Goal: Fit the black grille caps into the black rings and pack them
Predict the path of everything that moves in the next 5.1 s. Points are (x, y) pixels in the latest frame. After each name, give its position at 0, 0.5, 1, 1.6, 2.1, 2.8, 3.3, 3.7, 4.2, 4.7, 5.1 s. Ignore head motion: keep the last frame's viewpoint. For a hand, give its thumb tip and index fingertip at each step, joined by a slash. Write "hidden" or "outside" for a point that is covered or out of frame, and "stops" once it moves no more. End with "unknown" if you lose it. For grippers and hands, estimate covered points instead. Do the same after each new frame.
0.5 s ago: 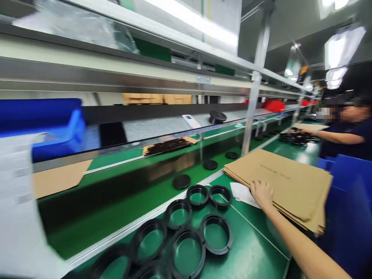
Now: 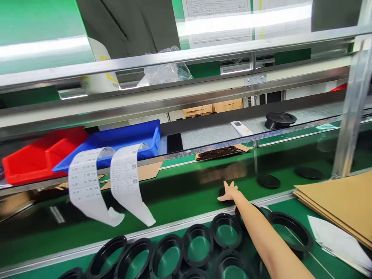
black grille cap: (226, 191) (216, 198) outside outside outside outside outside outside outside outside outside
right hand: (220, 198)/(225, 184) (212, 213)/(216, 185) outside outside outside outside outside outside outside outside outside

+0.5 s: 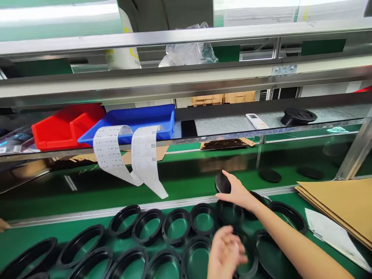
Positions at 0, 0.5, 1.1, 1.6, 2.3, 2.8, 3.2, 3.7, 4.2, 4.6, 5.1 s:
black grille cap: (223, 183) (238, 265) outside outside outside outside outside outside outside outside (274, 249)
right hand: (218, 195)/(222, 172) outside/(252, 248) outside outside outside outside/(263, 261) outside outside outside outside/(269, 275) (270, 269)/(266, 228)

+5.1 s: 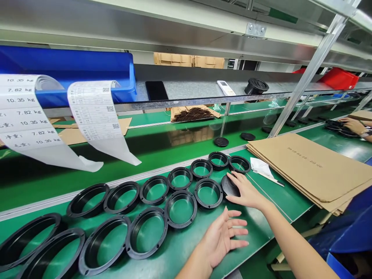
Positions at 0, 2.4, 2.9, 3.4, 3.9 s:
black grille cap: (230, 186) (239, 187) stops
black grille cap: (221, 142) (201, 201) (217, 207) (217, 206) (222, 213)
left hand: (225, 208)/(239, 215) (181, 204)/(206, 193) (198, 202)/(216, 197) (195, 200)/(217, 193) (210, 202)/(229, 201)
right hand: (227, 197)/(226, 175) (224, 220)/(219, 220) (229, 205)/(217, 199) (241, 202)/(225, 197) (217, 234)/(218, 194)

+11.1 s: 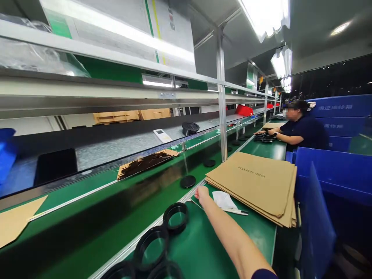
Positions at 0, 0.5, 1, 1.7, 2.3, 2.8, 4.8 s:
black grille cap: (187, 181) (185, 184) (144, 241) outside outside outside outside

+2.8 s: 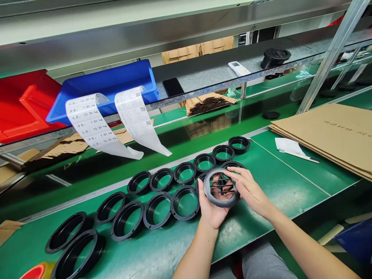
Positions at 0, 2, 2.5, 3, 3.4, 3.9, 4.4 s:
black grille cap: (221, 188) (238, 173) (238, 173) (238, 173) (238, 173) hidden hidden
black grille cap: (270, 115) (265, 115) (262, 119) (220, 144) (211, 179) (227, 188) (224, 192)
right hand: (238, 184)/(225, 175) (254, 112)/(257, 113) (257, 112)/(258, 113) (236, 139)/(230, 139) (218, 210)/(206, 202) (232, 176)/(220, 179) (236, 179)/(221, 180)

